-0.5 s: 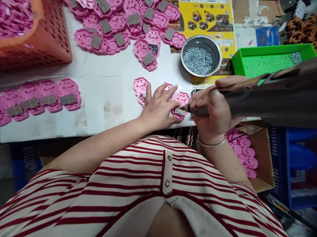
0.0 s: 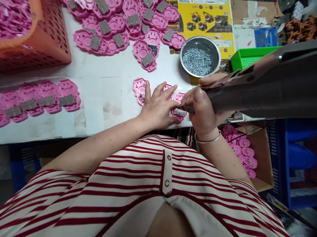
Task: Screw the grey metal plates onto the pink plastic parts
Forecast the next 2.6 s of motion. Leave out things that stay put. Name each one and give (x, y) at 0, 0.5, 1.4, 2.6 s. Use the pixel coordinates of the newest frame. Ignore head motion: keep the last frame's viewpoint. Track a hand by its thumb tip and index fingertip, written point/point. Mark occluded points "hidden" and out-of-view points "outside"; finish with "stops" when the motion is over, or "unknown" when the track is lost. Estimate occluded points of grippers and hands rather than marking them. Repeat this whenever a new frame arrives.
grey electric screwdriver: hidden (253, 103) (277, 129) (275, 129)
pink plastic part: (179, 105) (180, 103) (167, 46) (167, 46)
pink plastic part: (166, 92) (166, 92) (162, 96) (162, 97)
grey metal plate: (180, 113) (180, 110) (170, 50) (170, 50)
left hand: (179, 118)/(179, 106) (181, 117)/(178, 105) (162, 113)/(167, 116) (160, 98)/(158, 100)

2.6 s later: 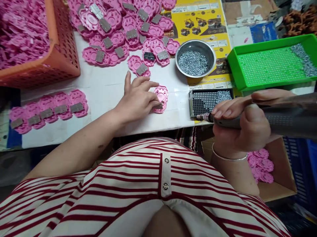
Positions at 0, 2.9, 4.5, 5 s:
grey electric screwdriver: (267, 119) (263, 108) (245, 101) (269, 108)
pink plastic part: (159, 99) (177, 107) (178, 108) (179, 107)
grey metal plate: (158, 106) (176, 114) (178, 114) hidden
left hand: (159, 101)/(157, 103) (177, 114)/(177, 110) (178, 114)/(179, 110) (185, 115)/(185, 112)
right hand: (249, 103)/(249, 99) (239, 96)/(223, 104) (216, 91)/(211, 86) (248, 101)/(239, 109)

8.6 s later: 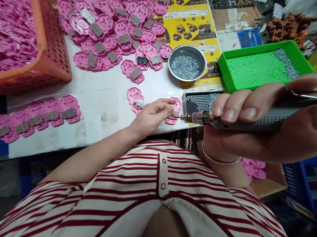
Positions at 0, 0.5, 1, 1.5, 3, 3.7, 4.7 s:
grey electric screwdriver: hidden hidden (258, 117) (246, 108) (236, 102) (236, 112) (246, 112)
left hand: (177, 106)/(175, 117) (178, 108)/(173, 118) (171, 109)/(170, 114) (170, 121)/(171, 125) (172, 120)/(172, 121) (173, 120)/(172, 121) (174, 114)/(172, 116)

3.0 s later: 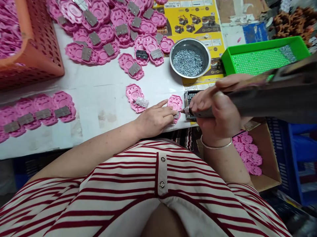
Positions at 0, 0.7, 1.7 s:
grey electric screwdriver: (248, 103) (250, 116) (262, 116)
right hand: (207, 96)/(209, 82) (212, 115)/(223, 97) (235, 109)/(225, 115)

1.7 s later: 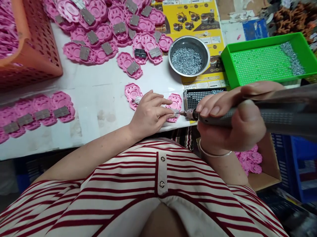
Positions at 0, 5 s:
left hand: (175, 112)/(173, 113) (177, 121)/(174, 109)

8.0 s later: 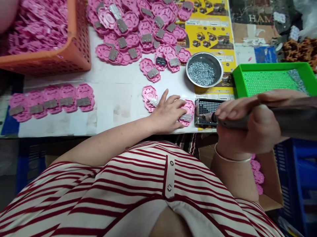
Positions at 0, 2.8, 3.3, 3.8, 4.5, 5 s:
grey electric screwdriver: (272, 119) (248, 134) (248, 133) (283, 128) (269, 98) hidden
pink plastic part: (186, 112) (132, 26) stops
pink plastic part: (150, 98) (150, 98) (162, 105) (182, 114) (185, 114) (185, 114)
grey metal plate: (186, 118) (134, 31) stops
grey metal plate: (154, 103) (158, 104) (162, 110) (182, 119) (185, 120) (186, 120)
left hand: (184, 124)/(185, 115) (159, 101)/(160, 103) (164, 105)/(165, 103) (181, 119)/(178, 117) (184, 120)/(182, 118) (184, 120)/(182, 118)
right hand: (254, 105)/(244, 112) (247, 124)/(227, 133) (248, 121)/(227, 133) (292, 107)/(280, 101) (242, 86)/(252, 79) unknown

